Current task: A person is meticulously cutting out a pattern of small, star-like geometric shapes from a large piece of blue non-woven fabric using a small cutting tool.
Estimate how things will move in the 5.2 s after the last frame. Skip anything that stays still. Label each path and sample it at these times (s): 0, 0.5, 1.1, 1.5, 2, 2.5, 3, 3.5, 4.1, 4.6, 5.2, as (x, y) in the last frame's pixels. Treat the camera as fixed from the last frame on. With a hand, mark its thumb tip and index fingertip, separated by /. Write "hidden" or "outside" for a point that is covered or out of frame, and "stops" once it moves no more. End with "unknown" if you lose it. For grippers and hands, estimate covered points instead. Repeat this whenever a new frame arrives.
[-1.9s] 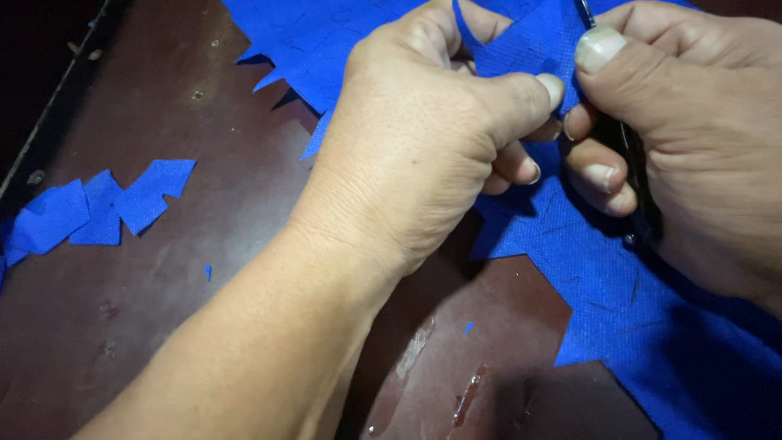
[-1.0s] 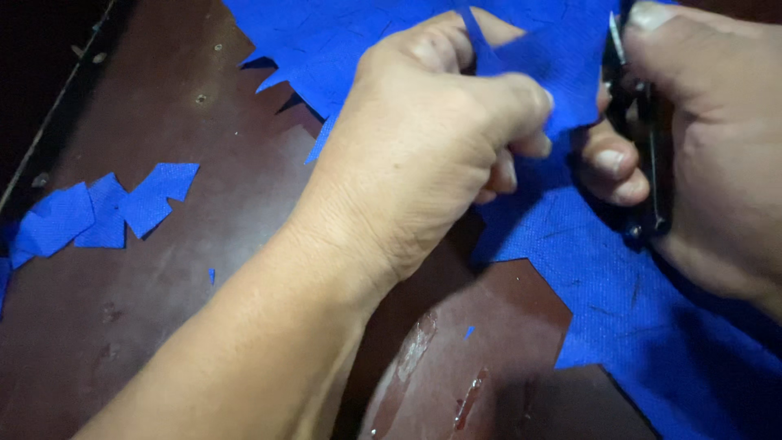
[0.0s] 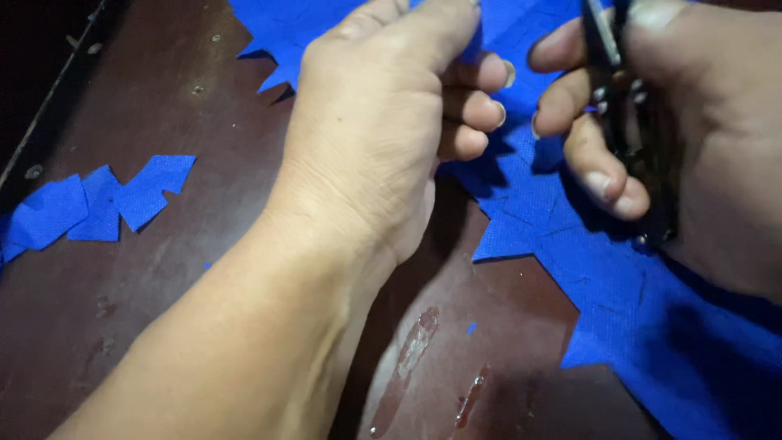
black thread snips: (627, 116) (590, 140) (593, 142) (594, 145) (594, 143) (595, 141) (593, 138) (604, 133) (582, 147) stops
small blue fabric cutout with thin prongs: (495, 22) (499, 17) (510, 14) (512, 13) (520, 17) (505, 18) (471, 23) (451, 23) (483, 29) (499, 31) (477, 23)
left hand: (478, 9)/(468, 39) (464, 21)/(476, 57) (481, 16)/(479, 54) (482, 17)/(488, 51) (494, 23)/(489, 64) (499, 46)/(491, 60) (463, 53)/(445, 59) (428, 65)/(429, 63) (459, 16)/(445, 48) (479, 22)/(465, 28) (456, 8)/(457, 25)
right hand: (620, 44)/(555, 64) (551, 50)/(505, 97) (548, 59)/(515, 102) (542, 57)/(515, 102) (548, 63)/(518, 98) (550, 51)/(520, 102) (561, 47)/(512, 100) (582, 40)/(517, 96) (535, 74)/(492, 125) (526, 77)/(499, 128) (530, 74)/(498, 128)

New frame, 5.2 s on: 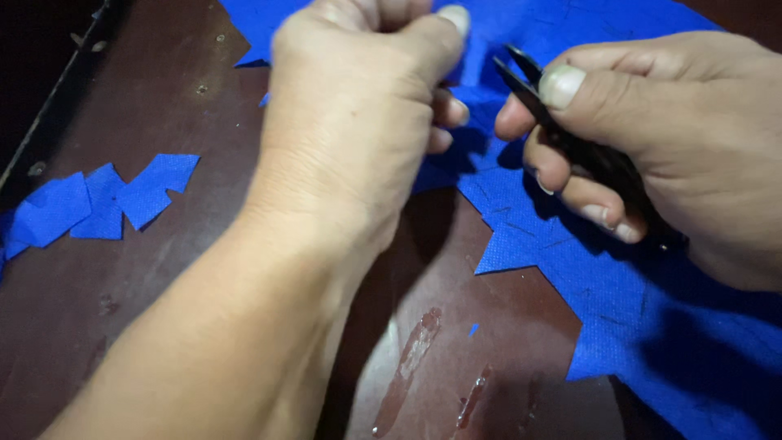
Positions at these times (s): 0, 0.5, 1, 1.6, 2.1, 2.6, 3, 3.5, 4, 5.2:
black thread snips: (584, 149) (582, 155) (584, 154) (579, 157) (596, 112) (623, 126) (631, 161) (628, 163) (646, 167) (622, 185)
small blue fabric cutout with thin prongs: (485, 27) (497, 35) (512, 35) (510, 29) outside outside (516, 32) (506, 56) (506, 60) (516, 65)
left hand: (464, 12)/(465, 29) (457, 16)/(453, 37) (481, 26)/(488, 31) (480, 21)/(470, 27) (499, 1)/(494, 3) outside (495, 18)/(487, 25) (478, 46)/(472, 52) (482, 44)/(480, 47) (487, 52)/(482, 52)
right hand: (536, 78)/(503, 131) (535, 84)/(498, 140) (531, 76)/(507, 129) (532, 76)/(512, 132) (557, 38)/(529, 90) (590, 35)/(543, 91) (583, 88)/(530, 140) (591, 90)/(530, 142) (620, 83)/(547, 123) (581, 105)/(524, 177)

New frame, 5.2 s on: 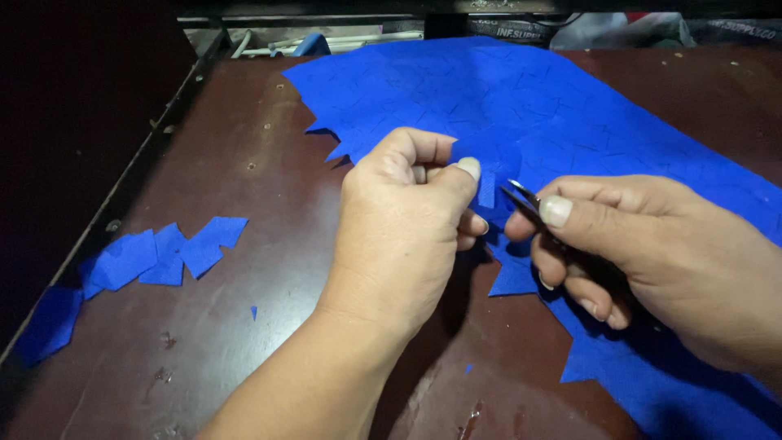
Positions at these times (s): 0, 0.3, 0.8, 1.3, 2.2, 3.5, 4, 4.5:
small blue fabric cutout with thin prongs: (491, 169) (495, 165) (497, 165) (509, 170) (514, 163) (517, 166) (517, 165) (479, 144)
left hand: (471, 160)/(467, 158) (478, 164)/(474, 161) (480, 165)/(473, 162) (491, 171)/(486, 168) (494, 157)/(477, 151) (491, 166)/(493, 156) (489, 165)/(494, 153) (471, 160)/(456, 154)
right hand: (540, 195)/(503, 245) (542, 194)/(506, 242) (542, 191)/(502, 237) (531, 201)/(510, 242) (533, 195)/(509, 237) (535, 199)/(514, 237) (535, 201)/(518, 240) (532, 203)/(541, 245)

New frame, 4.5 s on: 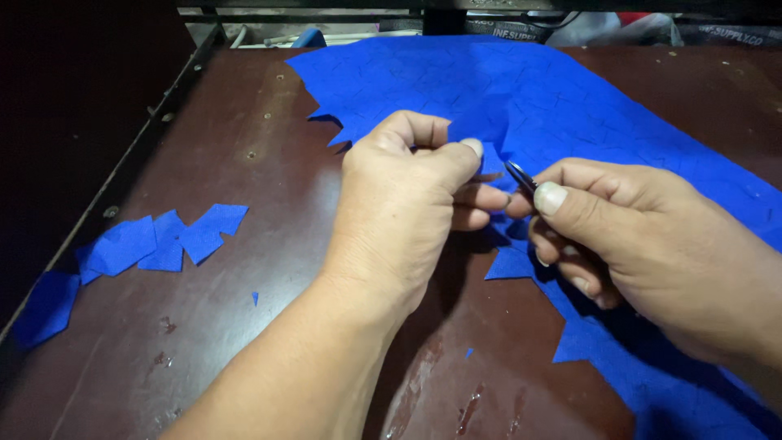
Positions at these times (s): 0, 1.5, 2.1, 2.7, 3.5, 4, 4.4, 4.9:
small blue fabric cutout with thin prongs: (481, 131) (504, 128) (509, 134) (494, 137) (490, 135) (487, 136) (494, 141) (483, 138)
left hand: (474, 147)/(459, 141) (490, 135)/(477, 135) (491, 141)/(477, 138) (487, 143)/(478, 127) (493, 140)/(470, 139) (487, 136)/(470, 138) (490, 147)/(473, 144) (480, 140)/(466, 140)
right hand: (532, 191)/(540, 232) (538, 169)/(525, 242) (535, 172)/(528, 244) (533, 169)/(532, 239) (532, 166)/(497, 206) (535, 161)/(503, 202) stops

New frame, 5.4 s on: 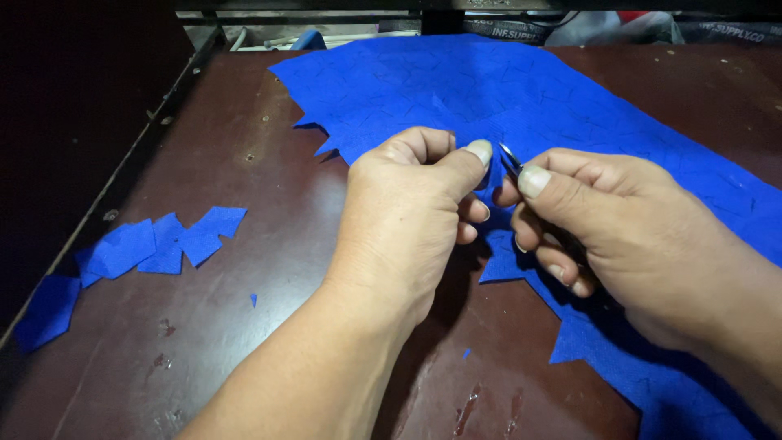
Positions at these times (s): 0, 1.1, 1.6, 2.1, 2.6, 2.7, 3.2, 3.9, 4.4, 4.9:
small blue fabric cutout with thin prongs: (486, 134) (485, 135) (489, 139) (480, 139) (480, 144) (482, 143) (498, 140) (497, 138) (499, 147) (480, 148)
left hand: (486, 143)/(477, 151) (484, 144)/(471, 167) (494, 151)/(478, 175) (479, 144)/(464, 164) (478, 149)/(464, 155) (481, 144)/(463, 163) (498, 156)/(480, 187) (499, 152)/(479, 182) (467, 148)/(485, 142) (458, 150)/(472, 132)
right hand: (524, 170)/(504, 206) (523, 166)/(507, 202) (521, 170)/(522, 222) (523, 170)/(497, 207) (524, 171)/(492, 208) (522, 170)/(493, 208) (519, 171)/(521, 231) (521, 172)/(525, 230) (532, 164)/(493, 205) (531, 170)/(491, 215)

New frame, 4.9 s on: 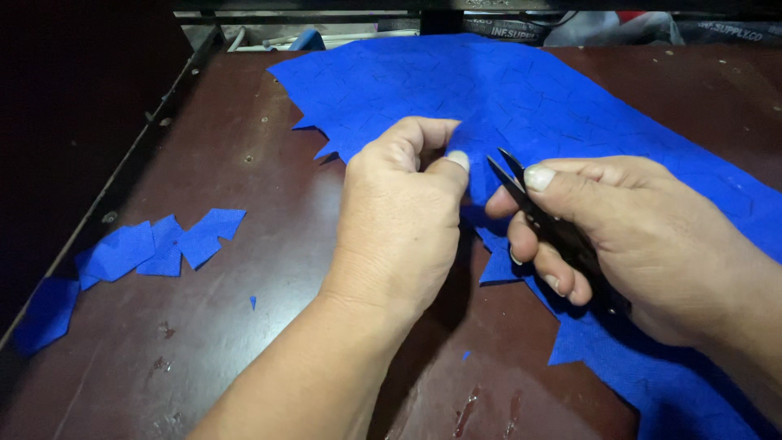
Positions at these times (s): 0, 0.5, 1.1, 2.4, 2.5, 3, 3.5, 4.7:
small blue fabric cutout with thin prongs: (480, 149) (488, 161) (468, 158) (490, 147) (490, 148) (480, 152) (501, 144) (500, 145)
left hand: (458, 152)/(472, 133) (472, 146)/(475, 159) (448, 142)/(456, 144) (477, 163)/(472, 152) (478, 161)/(476, 152) (471, 141)/(471, 155) (486, 149)/(475, 185) (484, 165)/(482, 194)
right hand: (532, 171)/(492, 216) (524, 171)/(488, 216) (531, 168)/(494, 216) (524, 166)/(489, 212) (525, 165)/(490, 211) (526, 166)/(492, 213) (524, 168)/(494, 204) (522, 164)/(510, 199)

